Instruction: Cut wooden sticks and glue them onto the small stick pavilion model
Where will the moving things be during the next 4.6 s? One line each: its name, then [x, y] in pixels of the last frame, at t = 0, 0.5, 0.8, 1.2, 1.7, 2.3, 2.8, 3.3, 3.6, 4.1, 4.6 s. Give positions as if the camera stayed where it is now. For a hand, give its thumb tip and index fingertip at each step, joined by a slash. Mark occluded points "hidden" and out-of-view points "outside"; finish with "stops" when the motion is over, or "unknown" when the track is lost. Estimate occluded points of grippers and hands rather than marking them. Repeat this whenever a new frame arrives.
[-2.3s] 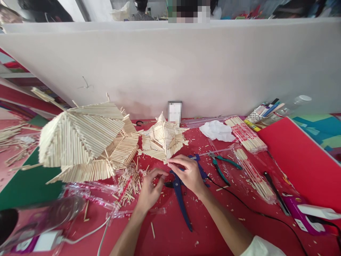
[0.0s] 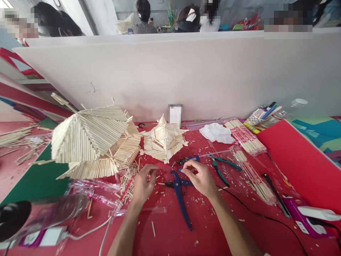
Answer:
left hand: [154, 172]/[159, 170] [154, 175]/[159, 174] [156, 176]/[160, 177] [156, 176]/[160, 174] [159, 174]/[163, 171] [168, 183]/[170, 175] [167, 184]/[170, 176] [166, 184]/[169, 173] [166, 184]/[169, 176] [166, 184]/[169, 175] [166, 185]/[170, 178]
right hand: [182, 168]/[184, 172] [184, 174]/[186, 183] [176, 180]/[184, 186] [175, 191]/[179, 184] [185, 194]/[182, 176] [185, 197]/[179, 191] [184, 190]/[178, 184] [180, 190]/[182, 188] [180, 190]/[183, 188] [179, 189]/[182, 187] [179, 189]/[184, 186]

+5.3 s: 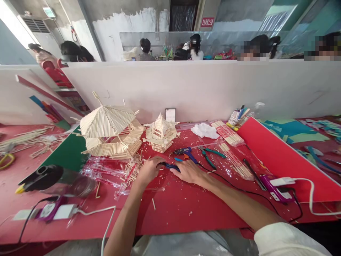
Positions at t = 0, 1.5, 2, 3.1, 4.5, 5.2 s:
blue-handled cutter: [172, 166] [171, 163] [173, 162] [174, 172] [174, 176] [174, 176]
blue hot glue gun: [187, 151] [187, 151] [187, 151] [187, 151] [195, 145] [189, 145]
left hand: [159, 165]/[168, 162] [158, 162]/[165, 159] [160, 162]/[167, 159] [152, 161]/[155, 160] [153, 161]/[157, 161] [155, 159]/[158, 158]
right hand: [171, 169]/[177, 168] [172, 165]/[177, 165] [174, 164]/[179, 164] [174, 176]/[180, 168] [193, 149]/[193, 151] [183, 145]/[185, 155]

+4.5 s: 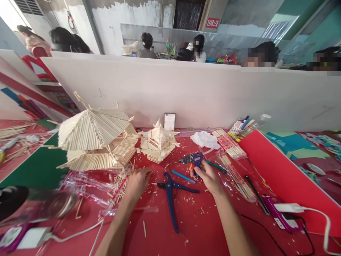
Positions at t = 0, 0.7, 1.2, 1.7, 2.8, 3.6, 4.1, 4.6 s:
blue hot glue gun: [196, 160] [189, 158] [187, 158] [187, 159] [191, 159] [187, 161] stops
left hand: [147, 174]/[152, 173] [150, 172]/[153, 171] [150, 171]/[152, 172] [150, 171]/[152, 171] [152, 170]/[153, 170] [164, 174]/[164, 177] [164, 177]/[162, 181] [163, 177]/[160, 180]
right hand: [194, 166]/[193, 167] [183, 160]/[184, 171] [181, 160]/[184, 172] [182, 161]/[187, 173] [188, 169]/[192, 171] [165, 176]/[163, 174] [164, 177]/[161, 176] [162, 177]/[159, 176]

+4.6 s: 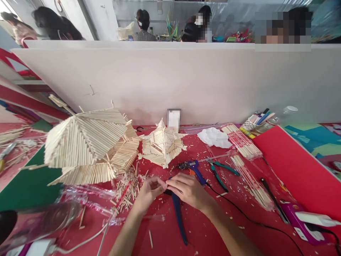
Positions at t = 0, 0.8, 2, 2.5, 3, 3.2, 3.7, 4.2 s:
tiny wooden stick piece: [166, 183] [166, 182] [169, 167] [169, 167] [169, 167] [169, 167] [167, 166] hidden
left hand: [169, 187]/[166, 189] [168, 183]/[168, 187] [164, 177]/[163, 181] [163, 177]/[164, 180] [163, 177]/[163, 181] [163, 177]/[163, 181] [153, 173]/[152, 165] [147, 169]/[148, 158]
right hand: [168, 188]/[165, 186] [168, 186]/[165, 185] [171, 167]/[167, 165] [170, 169]/[168, 165] [171, 167]/[167, 166] [171, 168]/[168, 166] [194, 153]/[194, 149] [173, 169]/[169, 158]

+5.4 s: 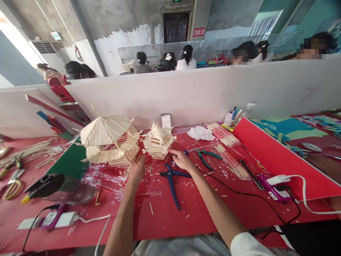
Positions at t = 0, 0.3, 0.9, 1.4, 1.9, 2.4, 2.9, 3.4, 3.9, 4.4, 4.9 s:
blue-handled cutter: [170, 176] [170, 176] [170, 176] [170, 176] [170, 176] [170, 176] [170, 176] [170, 176] [170, 176] [171, 175] [177, 174]
left hand: [144, 162]/[148, 159] [143, 161]/[146, 161] [150, 163]/[150, 166] [161, 169]/[163, 169] [163, 172]/[165, 166] [140, 160]/[143, 158] [138, 165]/[142, 162] [139, 160]/[142, 155] [144, 163]/[146, 162] [157, 171]/[160, 167] [161, 175]/[165, 163]
right hand: [173, 157]/[165, 150] [175, 157]/[167, 151] [170, 165]/[169, 166] [163, 165]/[162, 167] [163, 164]/[165, 166] [168, 163]/[168, 163] [163, 169]/[163, 169] [157, 173]/[152, 173] [169, 168]/[169, 169] [175, 186]/[175, 170] [181, 179]/[175, 173]

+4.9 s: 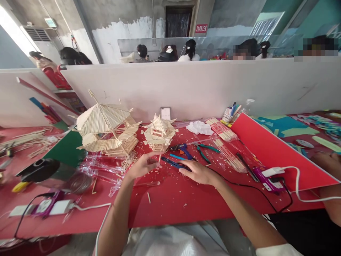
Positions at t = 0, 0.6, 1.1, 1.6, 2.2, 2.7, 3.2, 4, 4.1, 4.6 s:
right hand: [180, 169]/[174, 164] [175, 169]/[171, 167] [175, 167]/[171, 166] [175, 167]/[171, 165] [174, 167]/[172, 167] [175, 166]/[175, 164] [176, 165]/[176, 164] [174, 165]/[179, 164] [174, 164]/[180, 163] [178, 163]/[186, 163]

